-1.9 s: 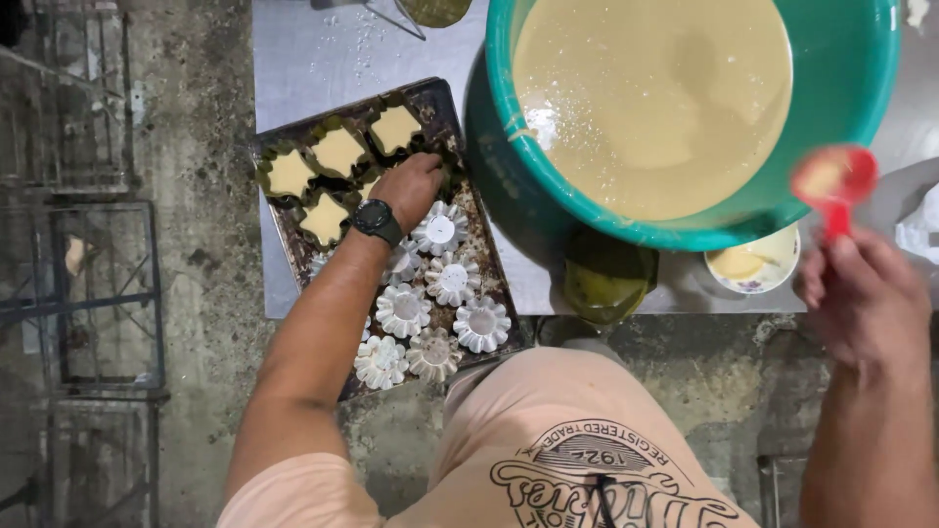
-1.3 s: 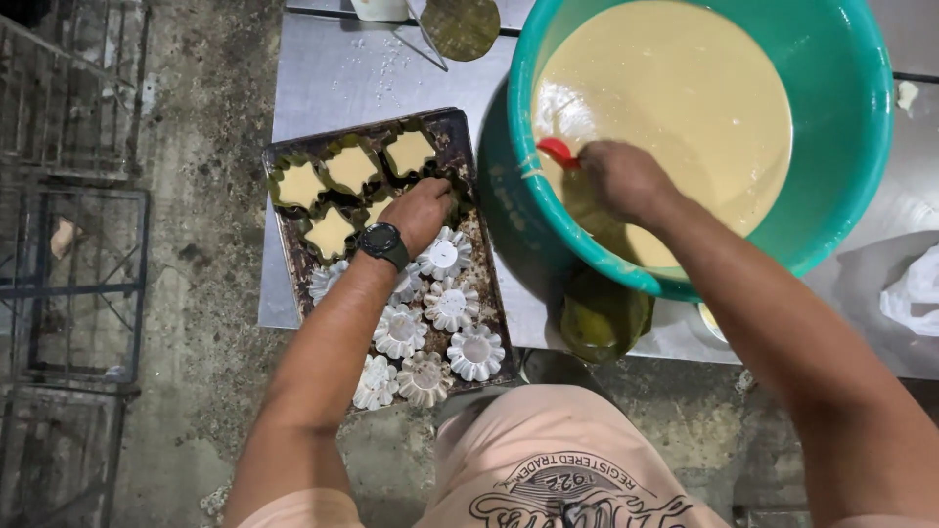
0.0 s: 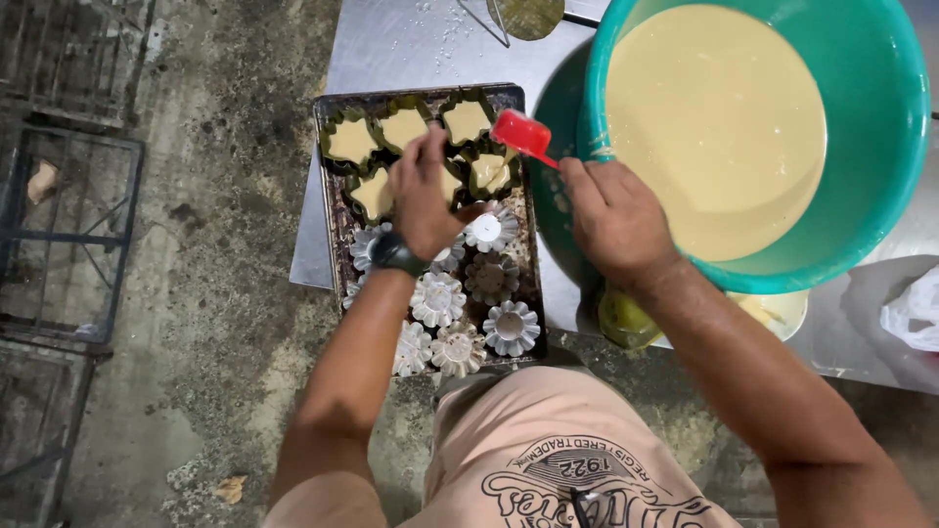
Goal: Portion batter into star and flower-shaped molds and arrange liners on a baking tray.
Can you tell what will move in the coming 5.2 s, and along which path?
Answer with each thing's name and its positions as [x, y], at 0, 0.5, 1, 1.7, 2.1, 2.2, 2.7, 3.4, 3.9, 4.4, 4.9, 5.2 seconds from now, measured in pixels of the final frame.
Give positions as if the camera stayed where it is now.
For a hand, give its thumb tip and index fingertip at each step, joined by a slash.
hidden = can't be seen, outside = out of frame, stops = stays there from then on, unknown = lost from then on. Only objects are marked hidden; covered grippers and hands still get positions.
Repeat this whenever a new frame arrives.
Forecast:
red plastic measuring scoop: [525, 136] [529, 118] [524, 124] [714, 132] [815, 136] [816, 136] [768, 57] [756, 80] [758, 92] [752, 99] [737, 109] [739, 111]
round green banana leaf liner: hidden hidden hidden hidden [682, 360] [682, 362] [461, 330] [330, 306] [280, 310] [319, 295] [326, 293] [334, 287]
left hand: [484, 216]/[435, 121] [437, 225]/[428, 179] [418, 239]/[392, 205] [520, 306]/[511, 279] [577, 331]/[583, 299] [572, 318]/[579, 304] [407, 265]/[394, 250] [391, 271]/[395, 243] [309, 260]/[314, 248] [385, 271]/[388, 253] [368, 256]/[368, 230] [374, 258]/[378, 241]
right hand: [578, 194]/[567, 162] [585, 177]/[572, 144] [576, 177]/[566, 148] [665, 125]/[674, 141] [831, 136]/[826, 150] [833, 140]/[820, 147] [800, 112]/[792, 122] [793, 131]/[780, 142] [798, 143]/[782, 155] [787, 145]/[773, 157] [771, 152]/[761, 164] [771, 155]/[760, 164]

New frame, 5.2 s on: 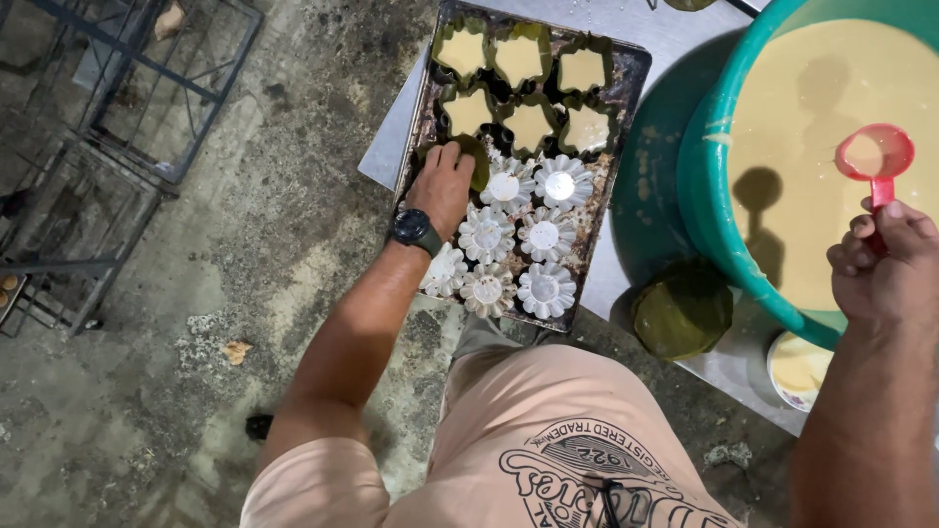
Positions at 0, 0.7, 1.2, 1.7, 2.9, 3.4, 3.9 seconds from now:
red plastic measuring scoop: [877, 158] [743, 120] [725, 173] [750, 166] [502, 137] [510, 125] [555, 98]
round green banana leaf liner: [456, 158] [495, 157] [492, 157] [476, 157] stops
left hand: [457, 179]/[467, 164] [451, 190]/[461, 177] [449, 186]/[455, 177] [474, 199]/[447, 189] unknown
right hand: [892, 213]/[876, 218] [776, 160]/[770, 145] [757, 196]/[747, 199] [782, 205]/[770, 203] [572, 188]/[545, 153] [561, 169]/[550, 146] [608, 135]/[602, 147]

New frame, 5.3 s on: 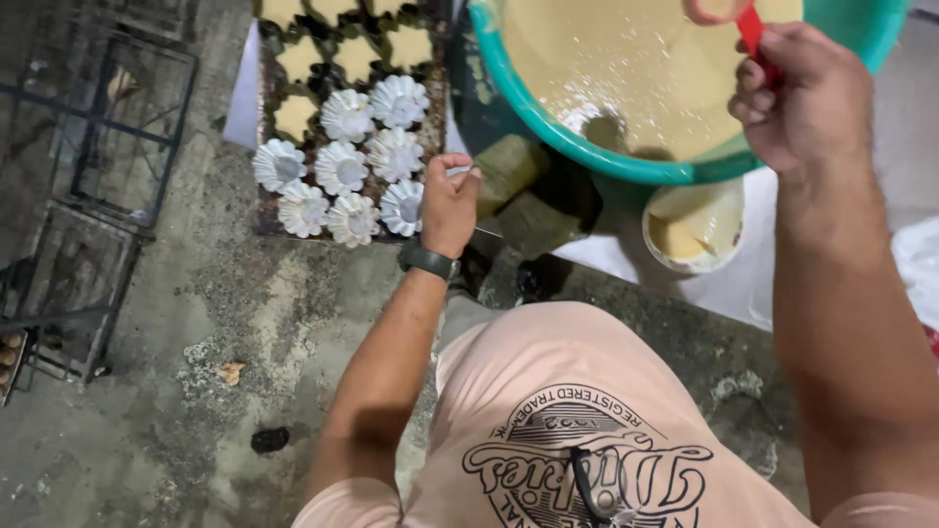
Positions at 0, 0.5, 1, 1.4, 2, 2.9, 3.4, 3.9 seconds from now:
red plastic measuring scoop: [728, 10] outside outside outside [655, 19] [585, 78] [541, 76] [393, 118]
round green banana leaf liner: [506, 170] [321, 93] [331, 110] [345, 117] [344, 118] [357, 127] [354, 119] [354, 119]
left hand: [476, 175]/[466, 163] [347, 117]/[345, 104] [401, 171]/[402, 156] [395, 152]/[403, 128] [399, 167]/[410, 153] [392, 172]/[399, 162] [418, 174]/[399, 162] [427, 172]/[355, 106]
right hand: [774, 44]/[763, 55] [784, 27]/[768, 47] [768, 50]/[753, 62] [766, 52]/[756, 59] [698, 40]/[692, 48] [628, 87]/[620, 96] [588, 93]/[578, 102] [441, 141]/[427, 126]

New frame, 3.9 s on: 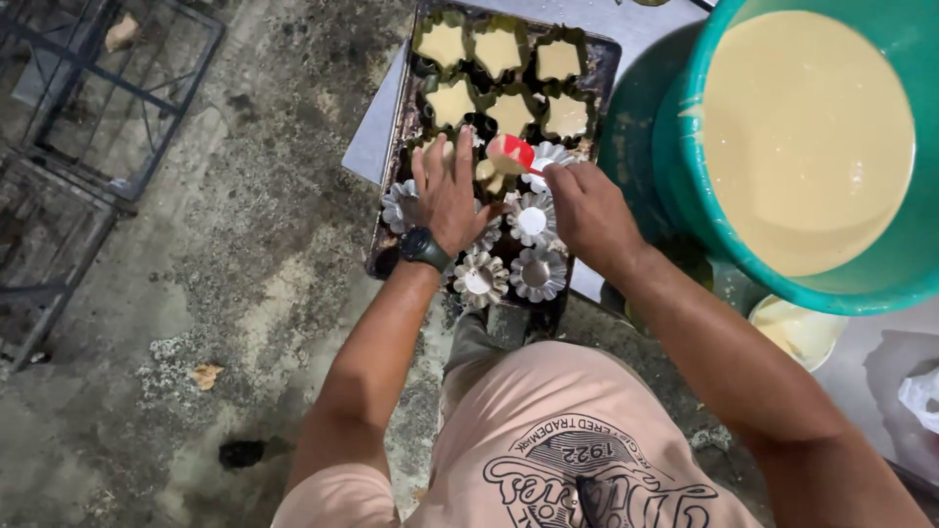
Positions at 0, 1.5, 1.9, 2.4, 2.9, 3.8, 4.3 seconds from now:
red plastic measuring scoop: [512, 155] [722, 106] [840, 161] [829, 161] [836, 161] stops
round green banana leaf liner: hidden hidden hidden [619, 261] [619, 261] [624, 271] [587, 226]
left hand: [503, 207]/[461, 128] [481, 157]/[476, 159] [539, 201]/[534, 183] [612, 307]/[613, 276] [611, 314]/[609, 293] [604, 267]/[606, 251] [558, 214]/[558, 204]
right hand: [555, 191]/[547, 174] [761, 159]/[753, 167] [868, 182]/[866, 183] [863, 177]/[861, 188] [868, 181]/[863, 189] stops

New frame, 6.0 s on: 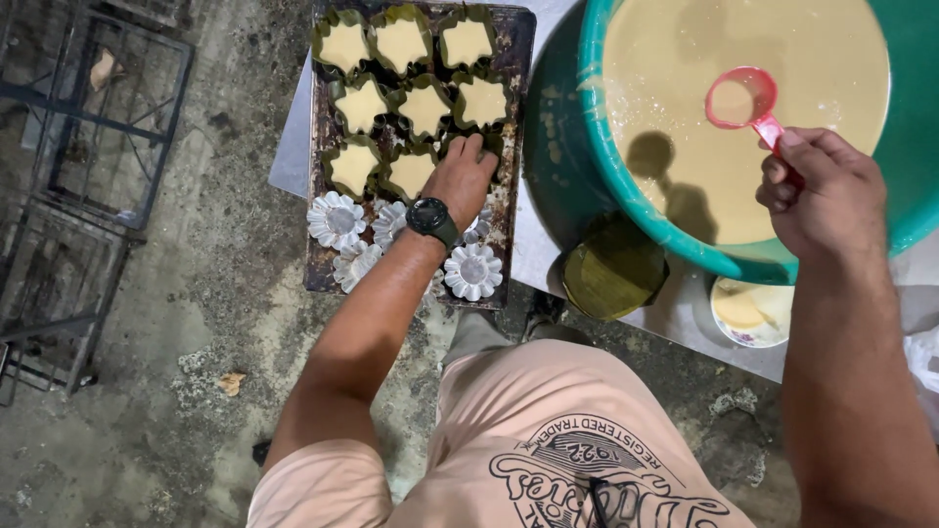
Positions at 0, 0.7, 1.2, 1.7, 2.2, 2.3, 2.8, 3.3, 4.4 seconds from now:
red plastic measuring scoop: [745, 103] [627, 111] [661, 129] [537, 136] [515, 121] [516, 110] [518, 102] [538, 88] [899, 145]
round green banana leaf liner: [477, 151] [489, 163] stops
left hand: [474, 176]/[489, 160] [471, 183]/[486, 170] [484, 189]/[476, 185] [501, 195]/[478, 126] [496, 207]/[427, 130] [479, 214]/[401, 142] [438, 229]/[351, 178] [415, 201]/[393, 140] [609, 272]/[636, 158]
right hand: [789, 138]/[782, 140] [667, 128]/[658, 119] [707, 152]/[699, 159] [582, 156]/[578, 159] [571, 167]/[562, 153] [576, 160]/[565, 144] [573, 150]/[562, 134] [573, 135]/[571, 141] [920, 146]/[914, 168]

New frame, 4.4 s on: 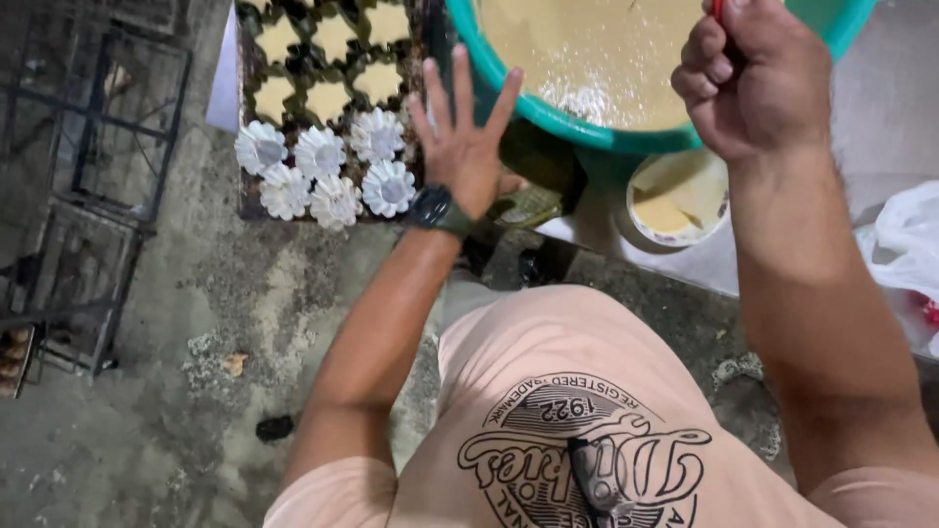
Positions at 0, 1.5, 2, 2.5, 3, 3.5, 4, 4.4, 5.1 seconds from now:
red plastic measuring scoop: [717, 7] [751, 19] outside outside outside outside outside outside outside
round green banana leaf liner: hidden [468, 156] [455, 233] [383, 191] [390, 181] [384, 183] [395, 194] stops
left hand: [526, 197]/[517, 75] [448, 150]/[448, 135] [444, 240]/[430, 191] [364, 175]/[363, 150] [364, 165]/[360, 148] [395, 194]/[397, 181] [354, 191]/[343, 180] [376, 200]/[364, 199] [369, 185]/[367, 175]
right hand: [739, 5]/[733, 26] [769, 12]/[764, 23] [793, 1]/[784, 15] unknown

